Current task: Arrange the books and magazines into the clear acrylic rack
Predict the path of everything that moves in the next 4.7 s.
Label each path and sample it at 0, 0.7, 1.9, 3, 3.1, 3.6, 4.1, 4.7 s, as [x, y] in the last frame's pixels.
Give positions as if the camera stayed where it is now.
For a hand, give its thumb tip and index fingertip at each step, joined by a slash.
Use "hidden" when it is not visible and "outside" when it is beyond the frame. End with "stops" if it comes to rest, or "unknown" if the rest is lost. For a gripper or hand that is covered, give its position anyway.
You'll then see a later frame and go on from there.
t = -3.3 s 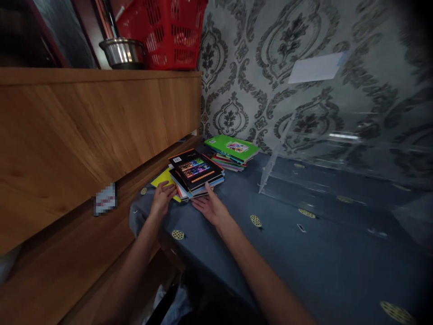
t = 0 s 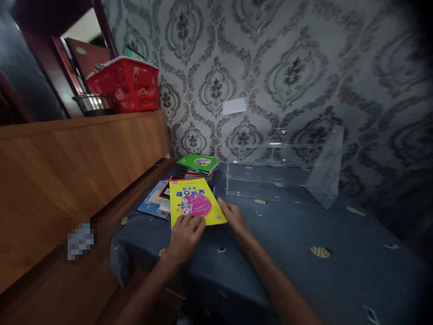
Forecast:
yellow workbook: [194, 202] [279, 250] [273, 240] [273, 240] [273, 240] [272, 241] [270, 252] [281, 258]
left hand: [200, 227]/[205, 220] [262, 250]/[262, 243] [243, 215]/[243, 211] [240, 222]/[241, 216] [239, 222]/[240, 216] [239, 222]/[240, 216] [241, 233]/[237, 231] [250, 217]/[252, 213]
right hand: [215, 200]/[213, 211] [299, 234]/[301, 228] [285, 233]/[281, 220] [290, 232]/[282, 217] [289, 231]/[282, 217] [315, 261]/[303, 243] [321, 253]/[294, 236] [258, 222]/[250, 210]

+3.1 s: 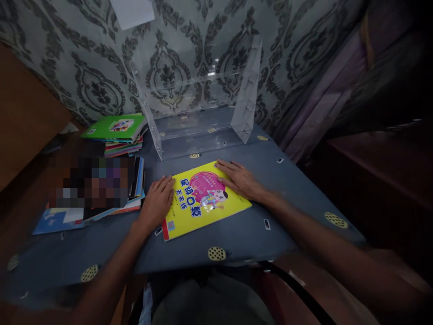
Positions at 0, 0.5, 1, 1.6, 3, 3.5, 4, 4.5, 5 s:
yellow workbook: [202, 198] [202, 199] [201, 211] [210, 211] [209, 207] [204, 200] [202, 190] [205, 187] [201, 186]
left hand: [173, 190]/[175, 181] [173, 190]/[175, 180] [174, 203]/[172, 200] [183, 179]/[185, 173] [182, 179]/[182, 171] [179, 177]/[182, 175] [181, 168]/[182, 168] [181, 166]/[182, 167] [185, 167]/[183, 167]
right hand: [217, 178]/[212, 165] [235, 197]/[227, 184] [240, 186]/[221, 180] [190, 182]/[183, 171] [221, 208]/[219, 187] [200, 187]/[198, 171] [206, 159]/[203, 158] [215, 154]/[212, 151] [215, 155]/[215, 153]

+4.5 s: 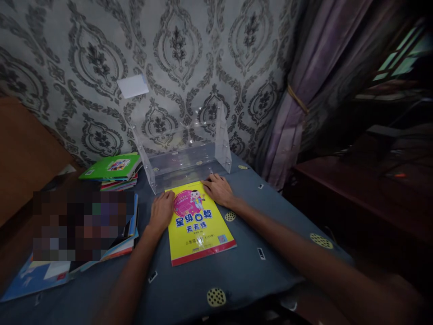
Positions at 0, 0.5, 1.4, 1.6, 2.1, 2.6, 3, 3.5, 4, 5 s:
yellow workbook: [196, 218] [193, 218] [193, 218] [193, 218] [193, 218] [193, 218] [193, 218] [192, 231] [191, 241] [189, 227]
left hand: [173, 199]/[174, 199] [177, 200]/[176, 200] [226, 253]/[238, 248] [226, 256]/[239, 251] [175, 241]/[184, 225] [168, 241]/[177, 226] [174, 250]/[176, 232] [173, 254]/[171, 231] [184, 241]/[178, 221] [217, 244]/[213, 231]
right hand: [203, 185]/[201, 182] [204, 186]/[204, 184] [205, 188]/[204, 182] [207, 198]/[203, 190] [201, 214]/[195, 208] [208, 275]/[193, 256] [231, 265]/[219, 248] [229, 303]/[211, 275] [218, 246]/[208, 226] [245, 217]/[234, 211]

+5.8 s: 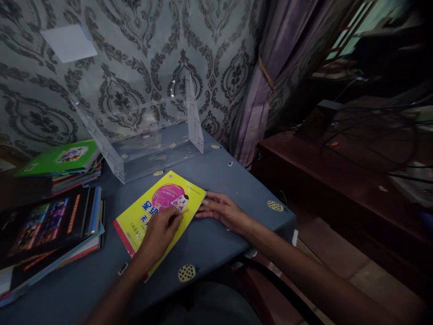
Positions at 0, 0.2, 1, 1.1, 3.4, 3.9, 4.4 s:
yellow workbook: [160, 212] [160, 213] [156, 186] [147, 189] [138, 184] [134, 191] [129, 188]
left hand: [183, 214]/[181, 225] [183, 215]/[183, 224] [127, 227]/[134, 205] [119, 226]/[124, 204] [103, 186]/[118, 169] [105, 196]/[108, 181] [90, 195]/[103, 183]
right hand: [200, 201]/[192, 197] [197, 194]/[192, 198] [185, 189]/[178, 178] [180, 191]/[173, 180] [130, 179]/[134, 176] [147, 183]/[140, 182] [144, 176]/[140, 180]

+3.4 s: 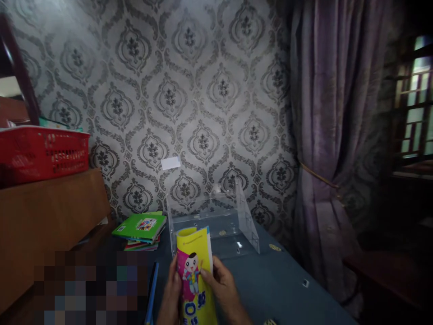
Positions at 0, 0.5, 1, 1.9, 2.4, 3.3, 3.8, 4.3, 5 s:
yellow workbook: [196, 275] [191, 281] [188, 276] [185, 162] [183, 171] [184, 175] stops
left hand: [177, 267]/[181, 252] [177, 279]/[173, 262] [166, 273]/[171, 263] [169, 166]/[169, 164] [169, 172]/[169, 170] [170, 188]/[168, 188] [175, 187]/[174, 183] [165, 190]/[165, 187] [54, 301]/[61, 299]
right hand: [199, 270]/[197, 265] [209, 279]/[199, 274] [208, 270]/[201, 272] unknown

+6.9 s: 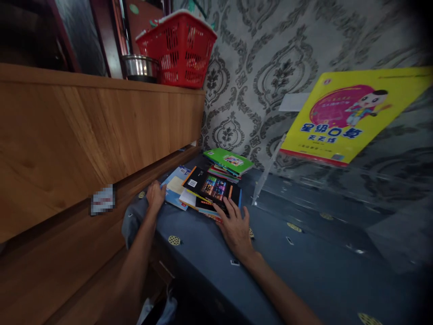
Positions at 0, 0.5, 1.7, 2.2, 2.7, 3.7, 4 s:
blue fairy-tale book: [177, 188] [178, 194] [210, 270] [295, 275] [421, 282] [331, 272] [315, 280]
left hand: [163, 185]/[160, 184] [161, 195]/[160, 193] [245, 287]/[244, 279] unknown
right hand: [219, 216]/[212, 204] [224, 216]/[214, 204] [238, 270]/[220, 251] unknown

